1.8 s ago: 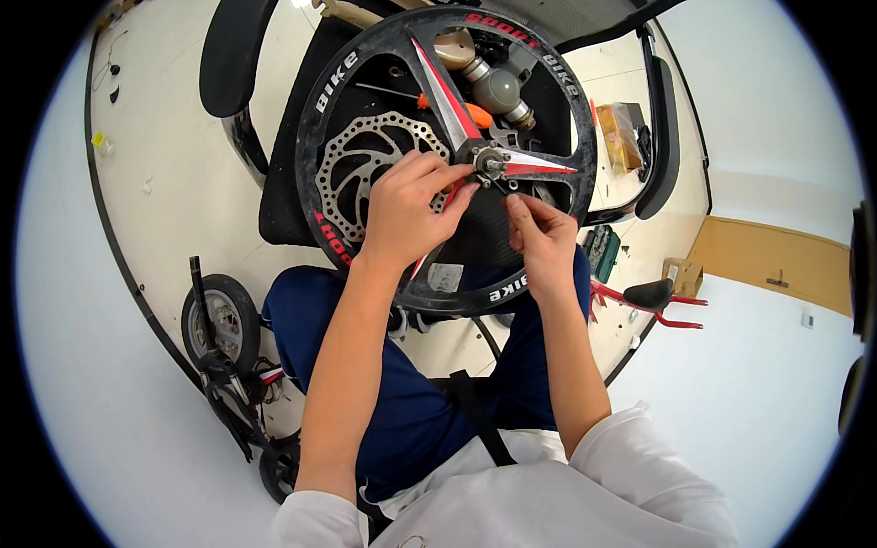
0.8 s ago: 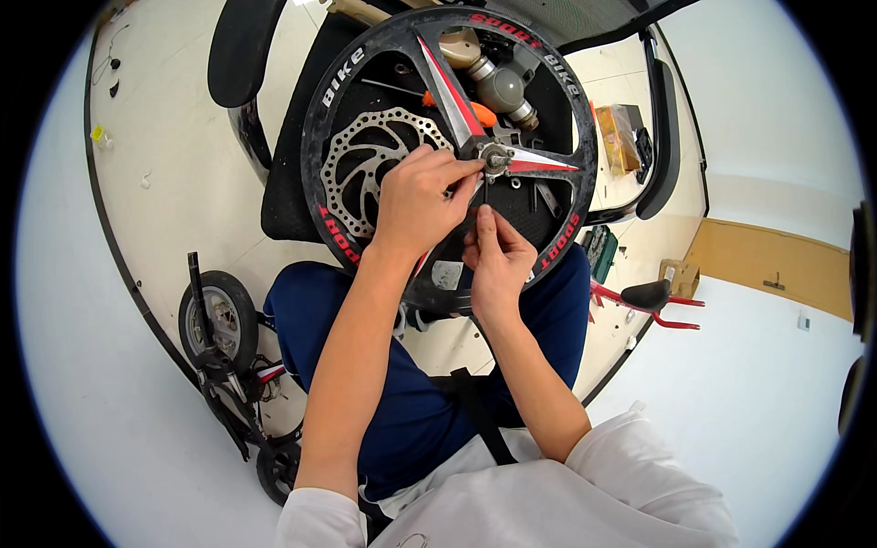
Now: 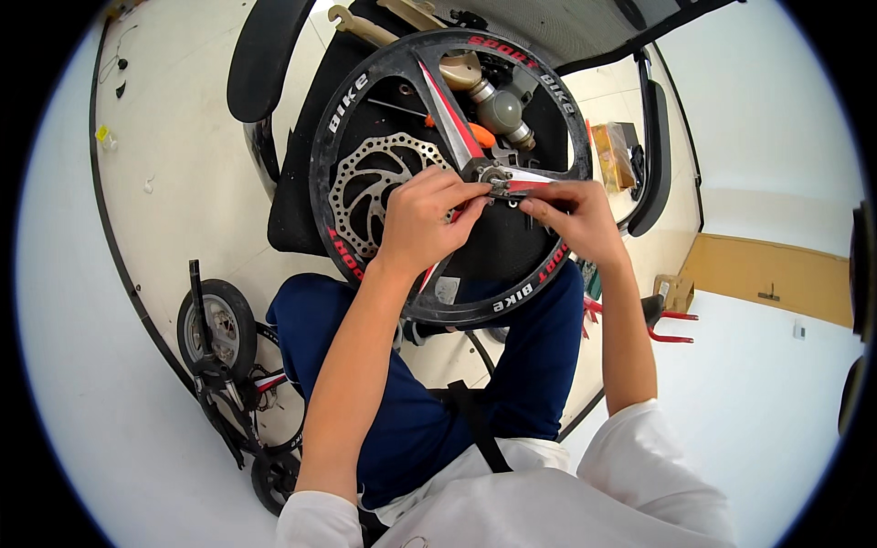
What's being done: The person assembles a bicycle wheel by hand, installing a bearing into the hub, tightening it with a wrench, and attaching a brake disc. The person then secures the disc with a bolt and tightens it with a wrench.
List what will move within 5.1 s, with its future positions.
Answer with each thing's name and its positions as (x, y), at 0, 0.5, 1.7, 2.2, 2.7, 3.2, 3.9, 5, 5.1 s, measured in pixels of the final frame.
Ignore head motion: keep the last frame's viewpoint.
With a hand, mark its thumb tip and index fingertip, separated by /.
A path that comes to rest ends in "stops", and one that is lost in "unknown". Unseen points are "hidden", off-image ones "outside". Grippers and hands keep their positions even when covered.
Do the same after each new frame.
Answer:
black L-shaped hex key: (510, 196) (481, 192) (474, 188) (497, 189) (487, 195) (513, 169) (508, 180) (435, 124) (440, 128)
left hand: (480, 202)/(482, 190) (473, 179)/(479, 167) (470, 177)/(476, 164) (473, 179)/(481, 165) (475, 180)/(480, 168) (486, 166)/(490, 157) (486, 170)/(492, 161) (484, 169)/(478, 158) (484, 172)/(483, 162)
right hand: (522, 205)/(524, 202) (479, 207)/(475, 222) (468, 201)/(452, 214) (502, 206)/(502, 203) (486, 215)/(482, 215) (526, 183)/(525, 178) (515, 195)/(513, 189) (457, 136)/(435, 114) (461, 136)/(454, 122)

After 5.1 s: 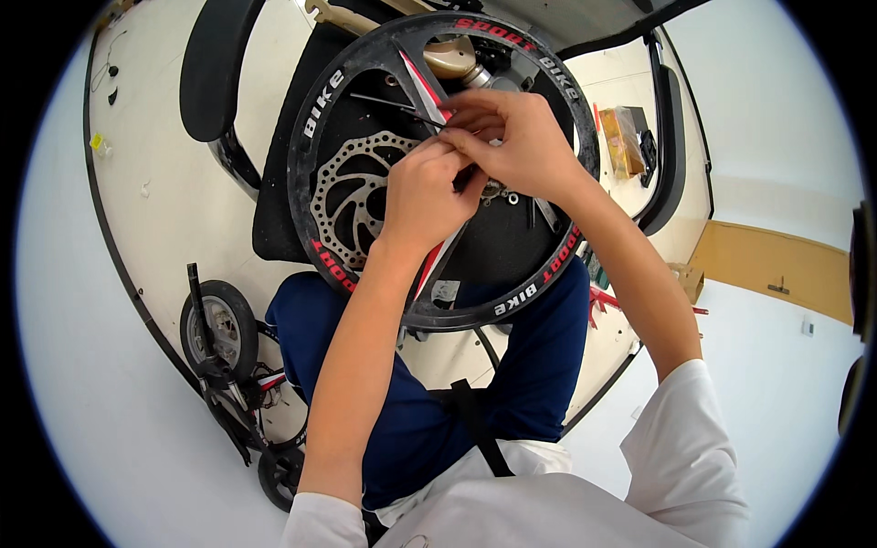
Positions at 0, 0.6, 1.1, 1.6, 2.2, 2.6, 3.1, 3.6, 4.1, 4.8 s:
black L-shaped hex key: (429, 123) (487, 217) (525, 286) (510, 157) (530, 131) (522, 137) (512, 119) (512, 129) (514, 121) (480, 133)
left hand: (480, 169)/(479, 159) (438, 270)/(439, 248) (510, 310)/(506, 304) (496, 165)/(492, 139) (540, 147)/(554, 122) (548, 141)/(548, 121) (534, 137)/(511, 124) (525, 137)/(532, 116) (529, 154)/(531, 120) (521, 120)/(484, 119)
right hand: (452, 132)/(444, 116) (504, 268)/(497, 254) (519, 305)/(515, 296) (520, 156)/(521, 149) (497, 152)/(496, 136) (495, 150)/(493, 135) (493, 151)/(494, 136) (489, 152)/(484, 135) (492, 150)/(485, 133) (479, 156)/(481, 139)

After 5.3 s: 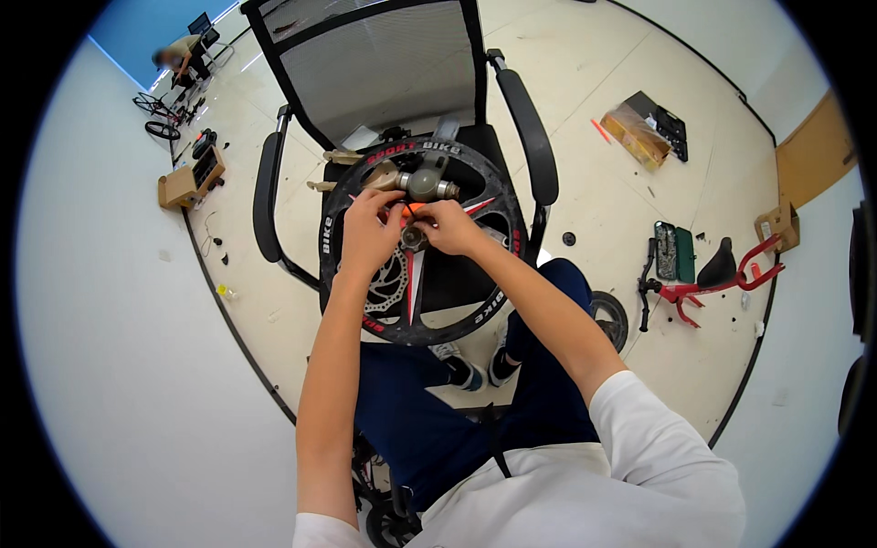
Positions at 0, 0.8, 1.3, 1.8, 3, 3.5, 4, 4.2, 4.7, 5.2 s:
black L-shaped hex key: (407, 208) (427, 207) (419, 208) (423, 209) (419, 208) (441, 198) (440, 195) (435, 195) (381, 197) (399, 197)
left hand: (399, 205)/(401, 194) (415, 214)/(417, 196) (423, 218)/(418, 212) (420, 222)/(417, 212) (425, 217)/(421, 206) (436, 217)/(425, 204) (432, 215)/(431, 202) (425, 210)/(422, 201) (388, 200)/(383, 193) (405, 210)/(401, 201)
right hand: (417, 226)/(412, 220) (432, 231)/(426, 223) (426, 230)/(425, 221) (427, 231)/(423, 222) (431, 232)/(426, 223) (437, 227)/(438, 218) (435, 228)/(429, 217) (438, 226)/(434, 217) (471, 263)/(468, 255) (419, 229)/(417, 215)

